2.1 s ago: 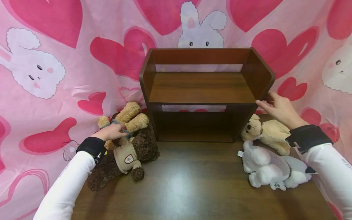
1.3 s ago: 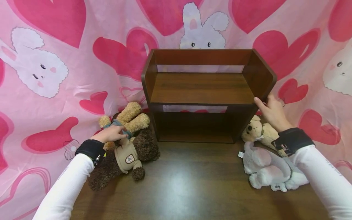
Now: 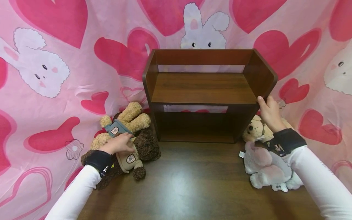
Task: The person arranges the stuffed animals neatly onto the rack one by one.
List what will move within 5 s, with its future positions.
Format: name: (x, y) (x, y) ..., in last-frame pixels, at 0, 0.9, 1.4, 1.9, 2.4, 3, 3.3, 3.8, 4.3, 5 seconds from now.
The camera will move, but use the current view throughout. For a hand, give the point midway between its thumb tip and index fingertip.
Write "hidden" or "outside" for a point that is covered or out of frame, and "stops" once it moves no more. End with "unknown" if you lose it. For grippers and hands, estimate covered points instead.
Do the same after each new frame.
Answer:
left hand: (133, 145) (135, 151) (135, 151) (137, 152) (136, 151) (137, 150) (138, 149) (139, 150) (139, 151) (140, 148)

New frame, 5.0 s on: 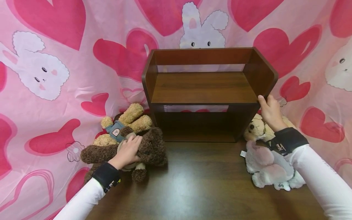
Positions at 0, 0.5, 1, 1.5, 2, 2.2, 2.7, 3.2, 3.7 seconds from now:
dark brown teddy bear in beige shirt: (130, 154) (133, 152) (137, 150) (142, 147) (146, 144) (148, 143) (151, 141) (155, 137) (158, 134)
left hand: (141, 149) (144, 148) (144, 146) (147, 142) (146, 138) (147, 137) (153, 132) (154, 127) (157, 122)

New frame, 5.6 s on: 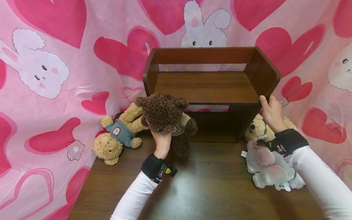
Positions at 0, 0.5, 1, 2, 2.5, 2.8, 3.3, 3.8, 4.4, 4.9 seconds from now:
dark brown teddy bear in beige shirt: (169, 124) (171, 123) (174, 124) (181, 122) (182, 122) (182, 122) (183, 121) (182, 120) (181, 118) (181, 116)
left hand: (149, 119) (154, 123) (160, 127) (172, 115) (166, 118) (167, 116) (169, 115) (168, 115) (165, 112) (173, 113)

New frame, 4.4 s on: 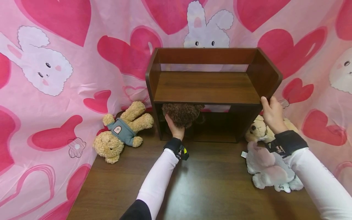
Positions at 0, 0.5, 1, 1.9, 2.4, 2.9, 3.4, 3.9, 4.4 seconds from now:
left hand: (167, 112) (174, 113) (172, 110) (175, 102) stops

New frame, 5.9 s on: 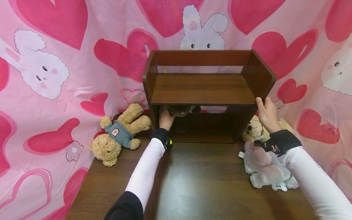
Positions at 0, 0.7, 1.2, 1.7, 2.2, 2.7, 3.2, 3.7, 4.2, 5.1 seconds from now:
left hand: (173, 109) (177, 114) (177, 120) (177, 125) (178, 127) unknown

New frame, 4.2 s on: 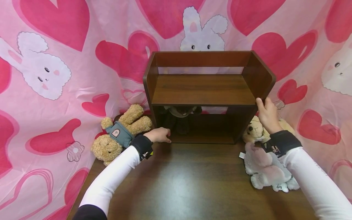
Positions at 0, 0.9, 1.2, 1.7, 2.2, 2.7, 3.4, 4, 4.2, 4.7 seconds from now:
left hand: (170, 140) (162, 148) (159, 149) (156, 148) (152, 147) (147, 143) (142, 137) (138, 138) (136, 138) (132, 140)

